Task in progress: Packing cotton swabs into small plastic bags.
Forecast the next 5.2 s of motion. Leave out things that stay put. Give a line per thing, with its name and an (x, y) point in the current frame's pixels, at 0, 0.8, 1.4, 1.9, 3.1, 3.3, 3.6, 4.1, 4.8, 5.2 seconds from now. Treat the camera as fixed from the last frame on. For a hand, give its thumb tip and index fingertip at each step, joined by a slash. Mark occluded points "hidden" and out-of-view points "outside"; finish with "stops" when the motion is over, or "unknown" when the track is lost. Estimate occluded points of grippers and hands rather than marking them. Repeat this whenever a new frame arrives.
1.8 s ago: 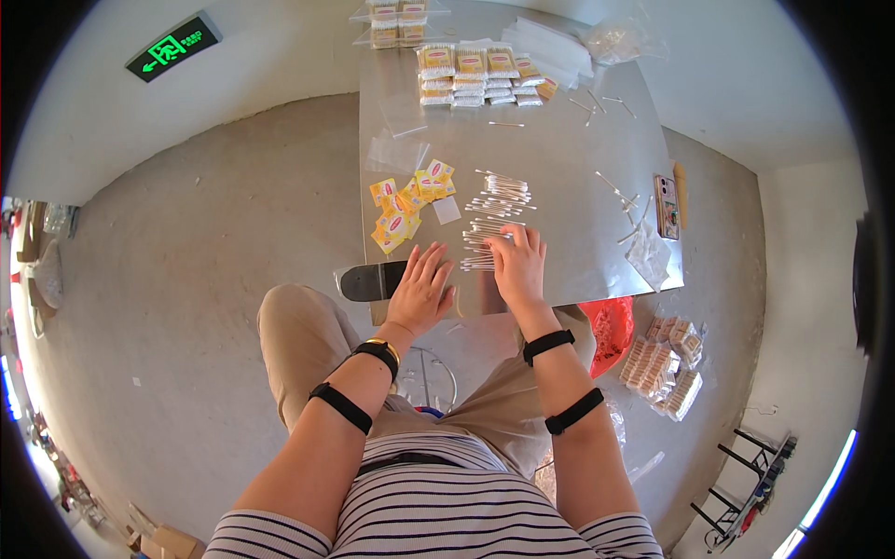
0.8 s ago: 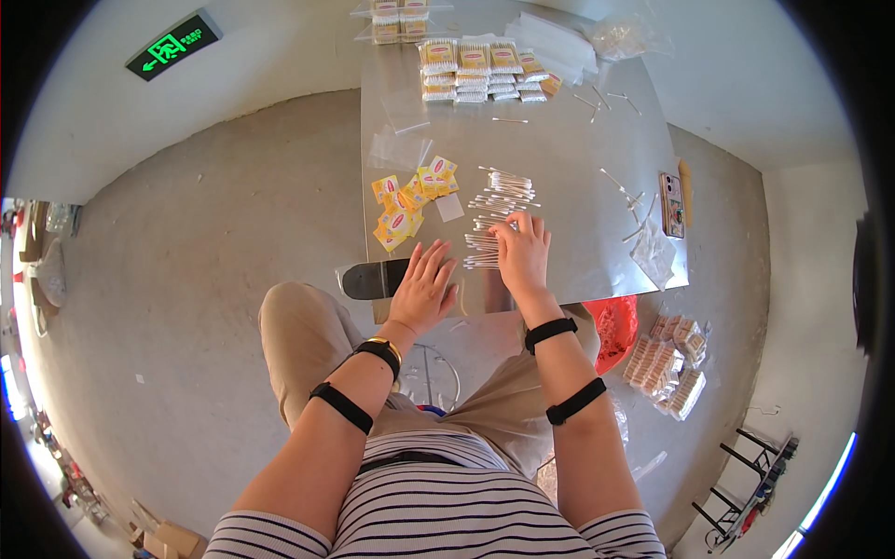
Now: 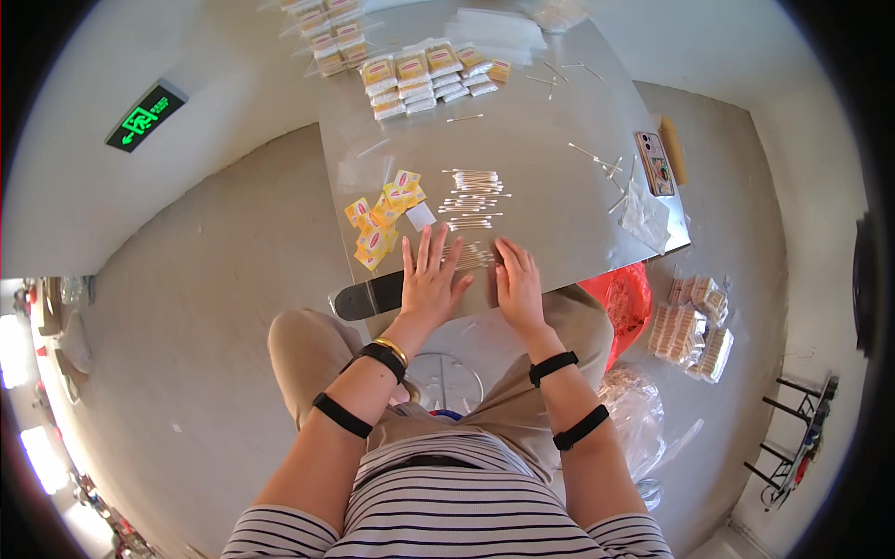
small batch of cotton swabs: (474, 256) (461, 256) (459, 259) (448, 263) (455, 261) (454, 260) (454, 259) (461, 257) (456, 260) (452, 261)
left hand: (470, 277)/(458, 236) (465, 294)/(455, 249) (449, 292)/(422, 246) unknown
right hand: (496, 269)/(499, 241) (466, 294)/(475, 249) (476, 281)/(486, 243) (444, 286)/(466, 244) (456, 296)/(485, 246) (454, 296)/(482, 247) (456, 293)/(481, 245) (461, 293)/(483, 245) (458, 286)/(474, 242) (446, 288)/(464, 239)

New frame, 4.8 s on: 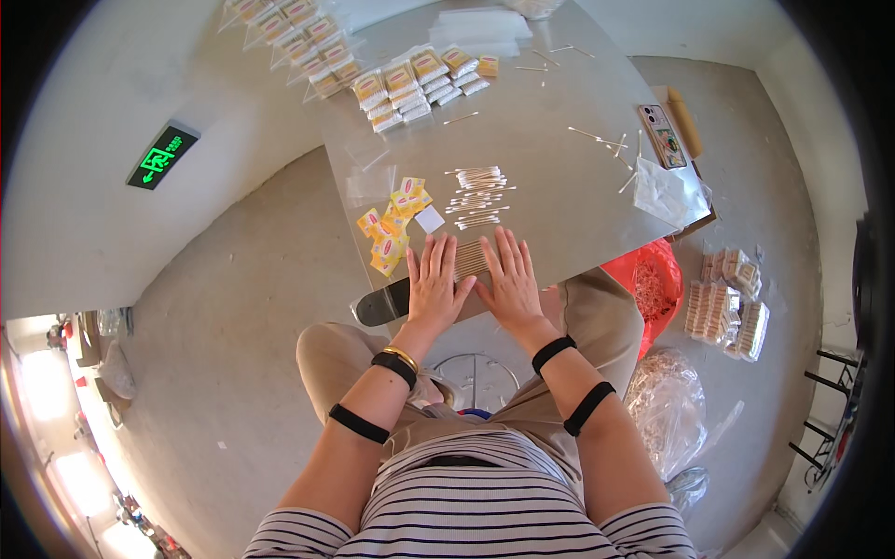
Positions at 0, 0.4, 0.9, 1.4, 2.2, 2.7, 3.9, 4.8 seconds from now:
small batch of cotton swabs: (470, 259) (466, 260) (465, 259) (461, 257) (468, 254) (468, 254) (470, 258) (440, 279)
yellow label card with white back: (429, 219) (431, 218) (434, 229) (438, 239) (448, 281) (459, 300) (469, 259) (440, 278)
left hand: (474, 278)/(450, 238) (449, 255)/(434, 221) (434, 228)/(435, 220) (434, 240)/(431, 248) (443, 276)/(430, 250) (457, 298)/(451, 283) (459, 262)/(458, 240) (399, 303)/(389, 304)
right hand: (476, 284)/(485, 239) (463, 287)/(475, 237) (459, 285)/(472, 236) (458, 283)/(475, 235) (459, 282)/(458, 280) (474, 296)/(475, 297) (473, 283)/(481, 240) (437, 305)/(444, 253)

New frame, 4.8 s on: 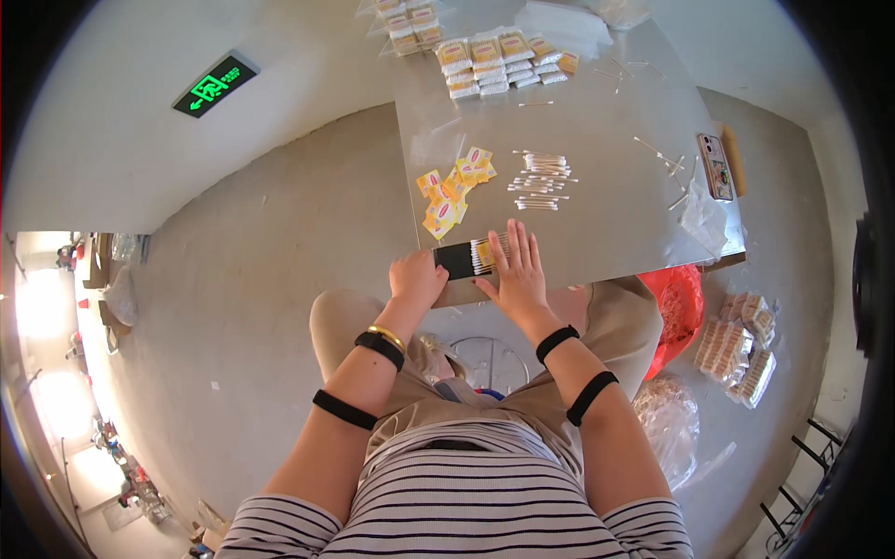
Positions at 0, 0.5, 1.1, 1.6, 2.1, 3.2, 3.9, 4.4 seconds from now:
small batch of cotton swabs: (488, 254) (458, 259) (451, 262) (437, 265) (430, 267) stops
yellow label card with white back: (487, 253) (456, 259) (444, 261) (433, 263) (426, 265) stops
left hand: (438, 270)/(428, 269) (436, 268)/(427, 267) (434, 262)/(424, 264) (409, 252)/(419, 276) (413, 252)/(426, 273) (426, 257)/(431, 264) (434, 269)/(415, 268) (451, 299)/(431, 284)
right hand: (477, 279)/(496, 230) (446, 282)/(465, 234) (428, 292)/(445, 243) (450, 288)/(468, 239) (446, 295)/(465, 243) (446, 291)/(461, 241) (457, 287)/(468, 240) (494, 301)/(506, 264)

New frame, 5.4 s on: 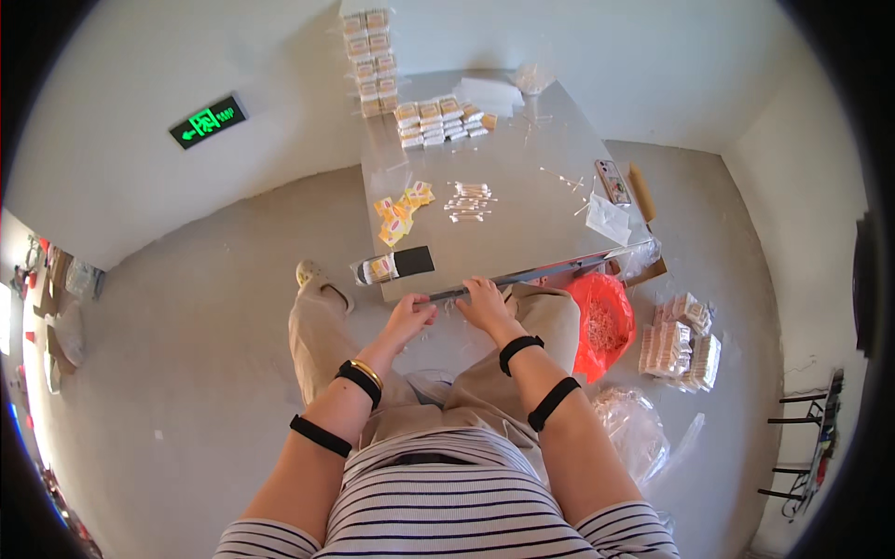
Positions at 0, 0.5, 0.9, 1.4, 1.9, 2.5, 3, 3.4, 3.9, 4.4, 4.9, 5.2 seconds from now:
left hand: (434, 307)/(427, 302) (457, 289)/(448, 287) (457, 303)/(448, 290) (457, 303)/(446, 288) (457, 248)/(456, 233) (456, 238)/(451, 213) (469, 241)/(457, 209) (481, 225)/(474, 197) (474, 220)/(469, 204) (471, 215)/(464, 203) stops
right hand: (460, 304)/(467, 286) (479, 245)/(480, 238) (469, 239)/(469, 231) (473, 234)/(473, 224) (490, 226)/(490, 216) (491, 225)/(488, 218) (496, 222)/(494, 212) (505, 226)/(510, 212) stops

